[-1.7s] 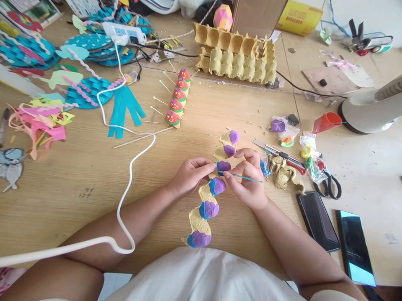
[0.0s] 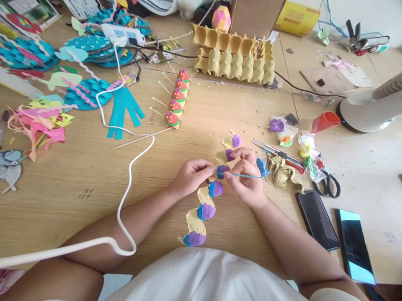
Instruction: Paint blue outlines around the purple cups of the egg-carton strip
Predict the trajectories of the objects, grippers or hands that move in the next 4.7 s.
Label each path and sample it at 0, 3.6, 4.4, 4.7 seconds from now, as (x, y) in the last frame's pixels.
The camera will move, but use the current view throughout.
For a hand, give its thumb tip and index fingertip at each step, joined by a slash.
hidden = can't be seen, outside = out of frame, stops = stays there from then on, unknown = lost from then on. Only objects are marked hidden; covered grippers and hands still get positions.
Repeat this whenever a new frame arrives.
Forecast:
left hand: (219, 167)/(218, 174) (217, 162)/(215, 168) stops

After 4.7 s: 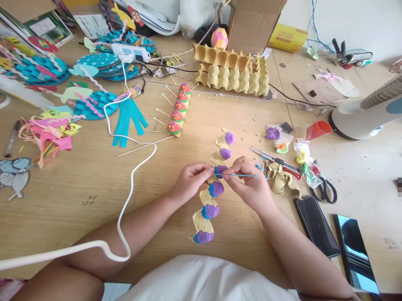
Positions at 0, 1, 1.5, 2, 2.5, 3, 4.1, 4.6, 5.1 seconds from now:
egg-carton strip with purple cups: (214, 187) (215, 192) (216, 194) (216, 194) (215, 192) (211, 179) (213, 181) stops
left hand: (215, 169)/(215, 173) (216, 171)/(217, 179) (217, 173)/(217, 182) (217, 174)/(216, 184) (216, 172)/(216, 179) (212, 159)/(214, 169) (214, 160)/(213, 173) stops
right hand: (223, 174)/(224, 176) (224, 175)/(226, 178) (225, 174)/(229, 178) (225, 174)/(231, 178) stops

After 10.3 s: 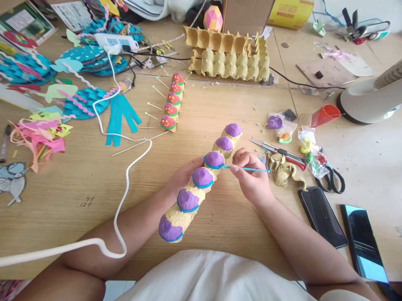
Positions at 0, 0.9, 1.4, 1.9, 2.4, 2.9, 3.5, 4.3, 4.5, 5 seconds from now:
egg-carton strip with purple cups: (203, 177) (211, 179) (211, 178) (208, 179) (205, 179) (203, 180) (203, 175) (218, 178) stops
left hand: (208, 155)/(212, 171) (208, 156)/(211, 166) (209, 157)/(209, 166) (210, 156)/(211, 168) (209, 155)/(214, 168) (208, 156)/(212, 172) (203, 152)/(208, 170) (210, 160)/(217, 164) (212, 164)/(217, 164) (214, 167)/(215, 167)
right hand: (231, 166)/(238, 171) (226, 168)/(233, 173) (225, 167)/(233, 174) (225, 168)/(233, 173) (226, 168)/(235, 173) (229, 169)/(237, 173) (233, 162)/(229, 164) (225, 164)/(224, 167) stops

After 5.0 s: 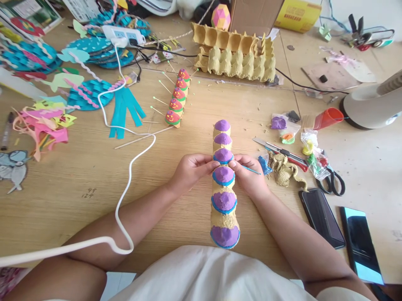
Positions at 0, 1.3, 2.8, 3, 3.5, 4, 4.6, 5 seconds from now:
thin blue paintbrush: (247, 168) (245, 170) (244, 171) (244, 172) (247, 168) (253, 160) (247, 164) (248, 168)
left hand: (218, 163)/(218, 164) (216, 162)/(218, 168) (213, 156)/(218, 164) (213, 156)/(217, 164) (219, 164)/(223, 161) (213, 156)/(216, 157) (215, 157)/(217, 162) (217, 162)/(217, 163)
right hand: (228, 161)/(228, 164) (227, 166)/(227, 167) (225, 168)/(226, 167) (225, 168)/(226, 167) (230, 164)/(230, 163) (243, 151)/(241, 151) (232, 163)/(234, 165) (231, 165)/(236, 168)

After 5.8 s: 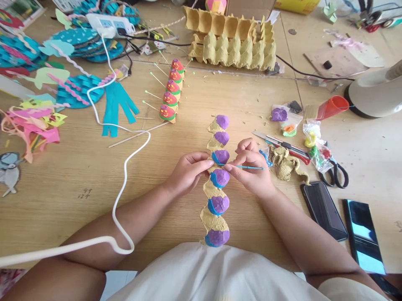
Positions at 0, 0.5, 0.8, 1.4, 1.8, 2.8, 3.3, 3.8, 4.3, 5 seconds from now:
thin blue paintbrush: (242, 167) (242, 168) (243, 168) (240, 167) (241, 167) (247, 166) (247, 165) (248, 165) (249, 166) (252, 165)
right hand: (223, 166)/(232, 169) (223, 164)/(232, 169) (224, 166)/(233, 172) (224, 164)/(234, 171) (223, 164)/(234, 170) (230, 164)/(238, 168) (228, 163)/(236, 167) (229, 162)/(237, 167) (231, 165)/(238, 168) (232, 166)/(238, 169)

